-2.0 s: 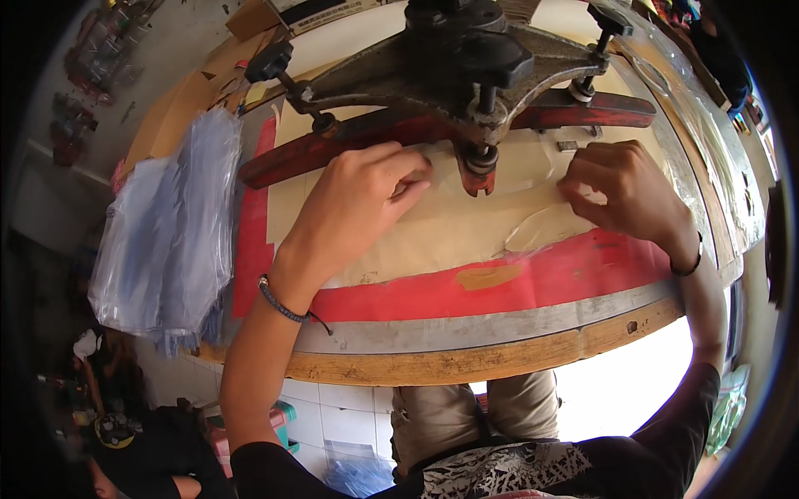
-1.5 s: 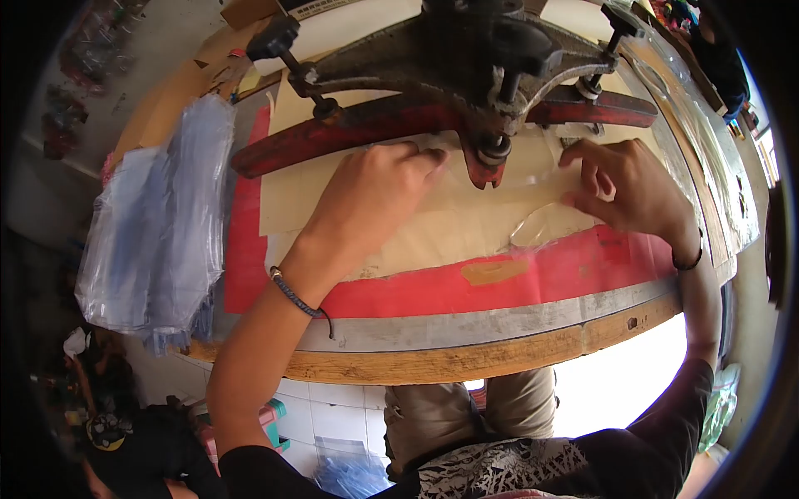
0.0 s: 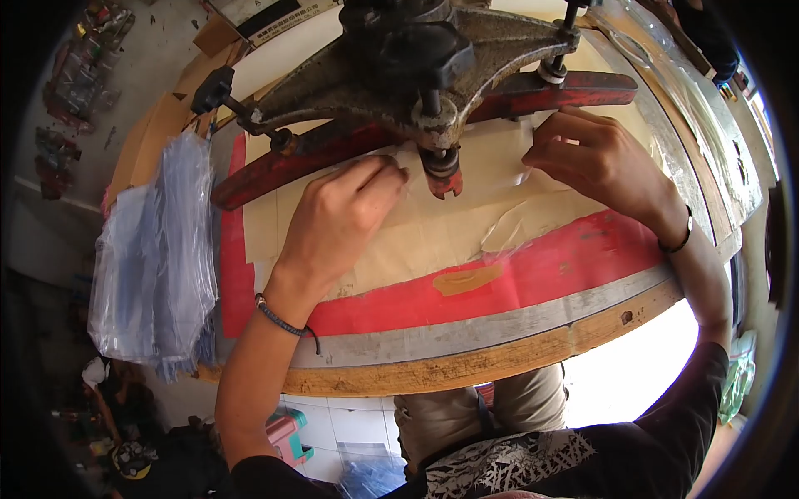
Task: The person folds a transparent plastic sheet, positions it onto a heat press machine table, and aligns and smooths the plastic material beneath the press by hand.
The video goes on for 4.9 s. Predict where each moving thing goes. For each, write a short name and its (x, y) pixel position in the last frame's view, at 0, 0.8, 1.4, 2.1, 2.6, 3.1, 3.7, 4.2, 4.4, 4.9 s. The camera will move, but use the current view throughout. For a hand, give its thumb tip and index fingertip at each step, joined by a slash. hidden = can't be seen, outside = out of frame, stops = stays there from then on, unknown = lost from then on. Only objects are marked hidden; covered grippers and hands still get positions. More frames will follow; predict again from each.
small transparent plastic sheet: (469, 166) (475, 161) (478, 163) (482, 162) (485, 155) stops
right hand: (547, 167)/(540, 159) (545, 171)/(534, 160) (545, 170)/(533, 161) (548, 155)/(535, 147) (552, 157)/(540, 147) (553, 160)/(545, 151) (554, 157)/(548, 151) (551, 153)/(548, 145) stops

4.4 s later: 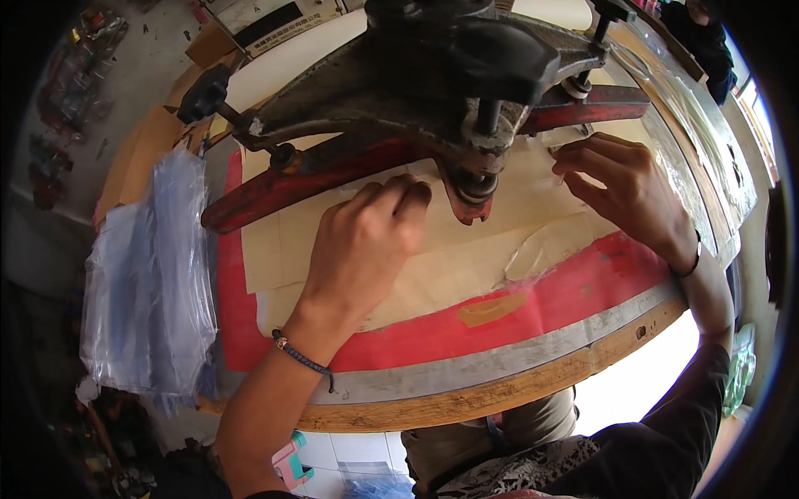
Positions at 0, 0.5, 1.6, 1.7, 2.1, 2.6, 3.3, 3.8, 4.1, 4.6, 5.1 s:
left hand: (397, 216)/(414, 188) (397, 217)/(416, 189) (430, 271)/(432, 265) (443, 285)/(450, 279) (470, 298)/(507, 264) (489, 313)/(509, 272) (487, 313)/(503, 271) (495, 327)/(501, 301) (498, 323)/(506, 298) (496, 326)/(510, 303) (490, 325)/(503, 301)
right hand: (571, 176)/(568, 167) (569, 173)/(564, 166) (583, 271)/(579, 267) (584, 275)/(579, 271) (586, 245)/(563, 243) (565, 278)/(551, 261) (552, 293)/(550, 268) (561, 388)/(565, 334) (566, 393)/(577, 346) (566, 433)/(588, 366) (547, 415)/(571, 365)

